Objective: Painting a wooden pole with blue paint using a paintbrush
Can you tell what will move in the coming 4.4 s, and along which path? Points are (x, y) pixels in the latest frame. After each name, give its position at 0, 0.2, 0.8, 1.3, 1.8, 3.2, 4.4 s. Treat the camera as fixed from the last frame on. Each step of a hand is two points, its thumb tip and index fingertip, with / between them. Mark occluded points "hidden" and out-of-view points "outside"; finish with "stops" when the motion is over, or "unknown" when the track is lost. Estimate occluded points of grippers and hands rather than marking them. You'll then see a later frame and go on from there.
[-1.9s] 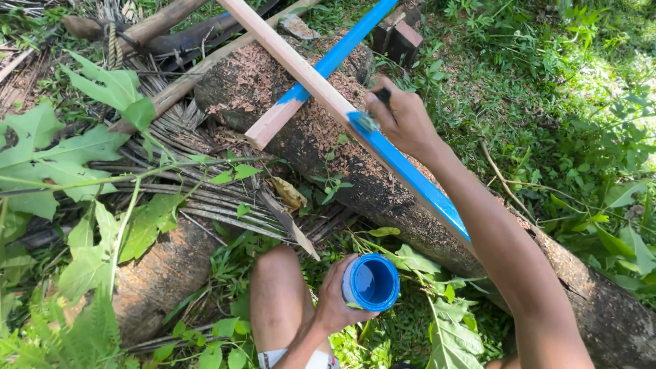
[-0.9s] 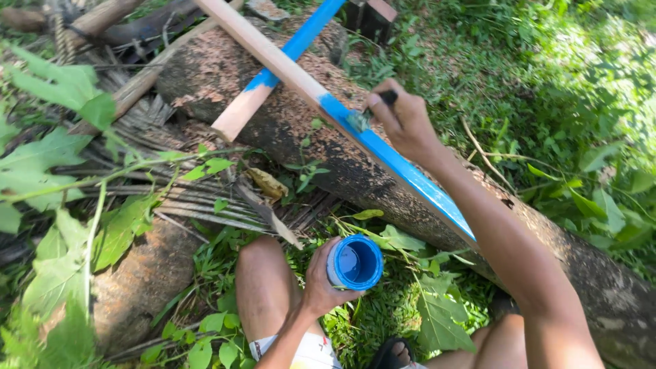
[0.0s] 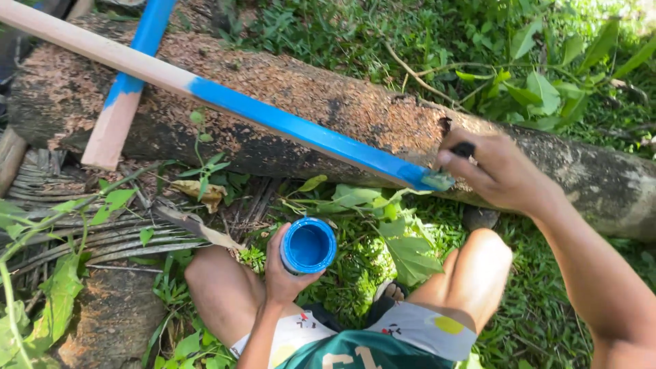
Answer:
open can of blue paint: (308, 246) (308, 252) (307, 254) (320, 252) (341, 258) (348, 259) (354, 271)
paintbrush with dark handle: (448, 167) (411, 126) (482, 184) (524, 210) (511, 229) (500, 234) (476, 192)
left hand: (322, 268)/(284, 228) (322, 272)/(286, 233) (323, 275)/(286, 235) (339, 275)/(300, 234) (358, 281)/(318, 232) (364, 287)/(328, 235) (373, 299)/(332, 249)
right hand: (440, 158)/(439, 161) (414, 112)/(412, 118) (500, 169)/(486, 175) (529, 209)/(515, 207) (527, 242)/(535, 242) (491, 250)/(508, 255) (501, 196)/(507, 196)

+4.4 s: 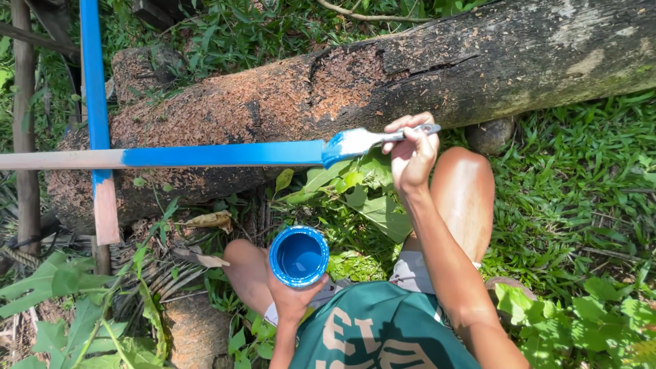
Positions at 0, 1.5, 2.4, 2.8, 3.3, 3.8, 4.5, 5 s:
open can of blue paint: (298, 256) (312, 255) (315, 227) (316, 226) (318, 209) (319, 212) (311, 220) (310, 222)
paintbrush with dark handle: (377, 138) (373, 156) (348, 227) (346, 225) (382, 187) (385, 157) (387, 171) (380, 163)
left hand: (325, 275)/(271, 244) (337, 274)/(289, 241) (331, 242)/(284, 214) (330, 239)/(290, 210) (340, 231)/(287, 194) (341, 235)/(290, 198) (335, 247)/(284, 212) (335, 247)/(285, 212)
right hand: (407, 130)/(412, 127) (402, 155)/(406, 152) (356, 236)/(355, 237) (351, 233)/(351, 234) (415, 175)/(416, 176) (418, 168)/(416, 165) (414, 176)/(412, 174) (409, 173)/(408, 170)

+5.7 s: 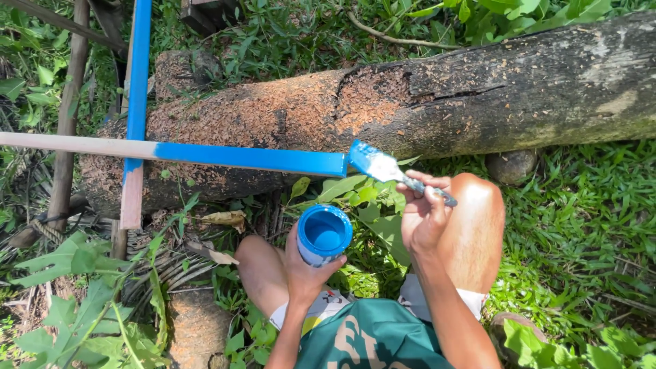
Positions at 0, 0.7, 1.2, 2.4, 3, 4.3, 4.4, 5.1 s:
open can of blue paint: (324, 234) (318, 232) (319, 230) (328, 232) (330, 231) (326, 254) (324, 256) (316, 262)
paintbrush with dark handle: (400, 175) (397, 174) (396, 195) (404, 191) (408, 191) (327, 161) (339, 163) (127, 162)
left hand: (342, 260)/(297, 222) (337, 254)/(292, 220) (339, 253)/(293, 218) (348, 254)/(305, 218) (348, 254)/(305, 218) (342, 280)/(306, 240) (340, 281)/(304, 241) (331, 279)/(294, 249)
right hand: (430, 189)/(429, 187) (426, 189)/(426, 186) (420, 202)/(418, 199) (429, 206)/(428, 203) (433, 203)/(430, 200) (329, 143)/(337, 147) (342, 142)/(350, 147) (120, 157)/(129, 151)

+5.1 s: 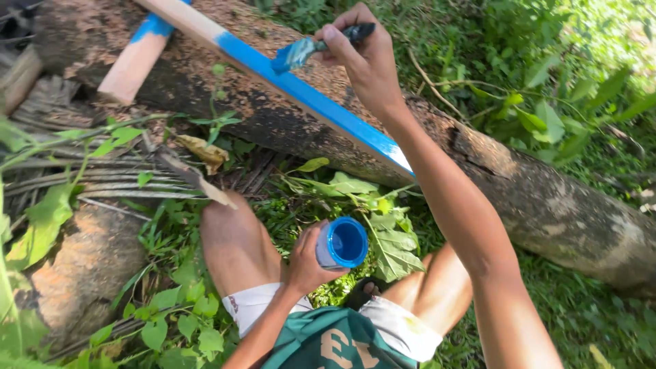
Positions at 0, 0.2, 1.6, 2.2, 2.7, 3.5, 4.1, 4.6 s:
open can of blue paint: (342, 244) (332, 240) (308, 189) (363, 196) (333, 177) (256, 155) (213, 130) (163, 108)
paintbrush with dark handle: (320, 45) (317, 68) (334, 196) (416, 198) (397, 181) (311, 169) (252, 135) (189, 98)
left hand: (349, 266)/(326, 222) (340, 266)/(314, 219) (311, 210)/(299, 161) (360, 228)/(351, 163) (334, 209)/(318, 145) (263, 187)/(232, 128) (229, 156)/(184, 115) (191, 129)/(133, 100)
right hand: (327, 36)/(329, 36) (321, 56)/(328, 57) (329, 202)/(336, 196) (416, 209)/(426, 192) (400, 189)/(412, 179) (314, 180)/(325, 176) (249, 158)/(253, 154) (183, 124)/(178, 119)

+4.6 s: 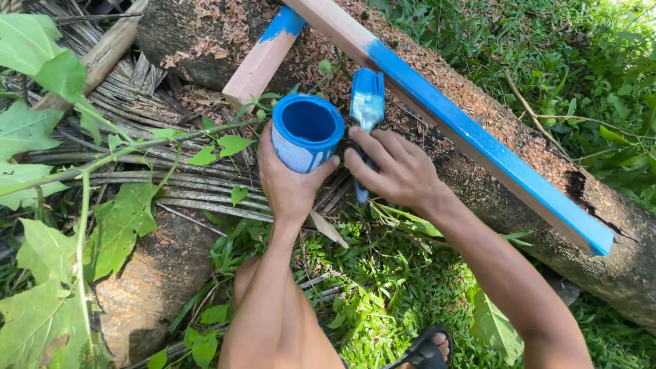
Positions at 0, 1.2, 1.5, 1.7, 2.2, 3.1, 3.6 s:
open can of blue paint: (305, 132) (326, 135) (333, 137) (344, 140) (343, 144) (307, 132) (303, 131)
paintbrush with dark handle: (365, 131) (460, 182) (507, 220) (545, 255) (527, 284) (385, 145) (377, 140)
left hand: (336, 162)/(270, 118) (354, 167)/(293, 121) (362, 168)/(304, 120) (374, 172)/(316, 123) (370, 176)/(315, 130) (335, 156)/(273, 118) (330, 154)/(269, 117)
right hand: (349, 163)/(344, 156) (442, 205)/(437, 196) (485, 246)/(481, 235) (522, 270)/(520, 264) (500, 296)/(505, 290) (359, 159)/(365, 166) (349, 152)/(355, 160)

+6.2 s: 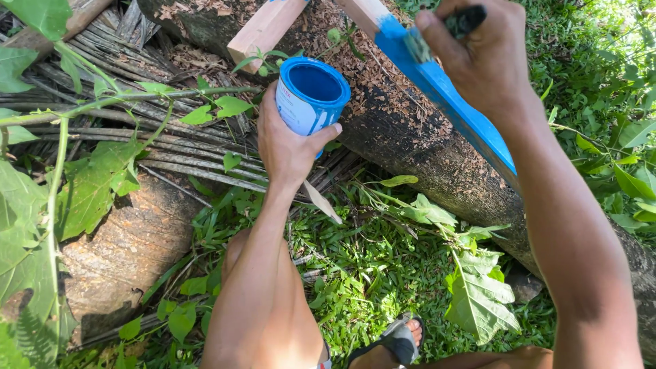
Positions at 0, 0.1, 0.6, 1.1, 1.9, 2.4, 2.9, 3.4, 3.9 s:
paintbrush with dark handle: (436, 40) (439, 57) (452, 73) (449, 71) (444, 66) (440, 94) (446, 108) (441, 106) (480, 131)
right hand: (416, 24)/(438, 46) (421, 29)/(446, 51) (425, 55)/(453, 71) unknown

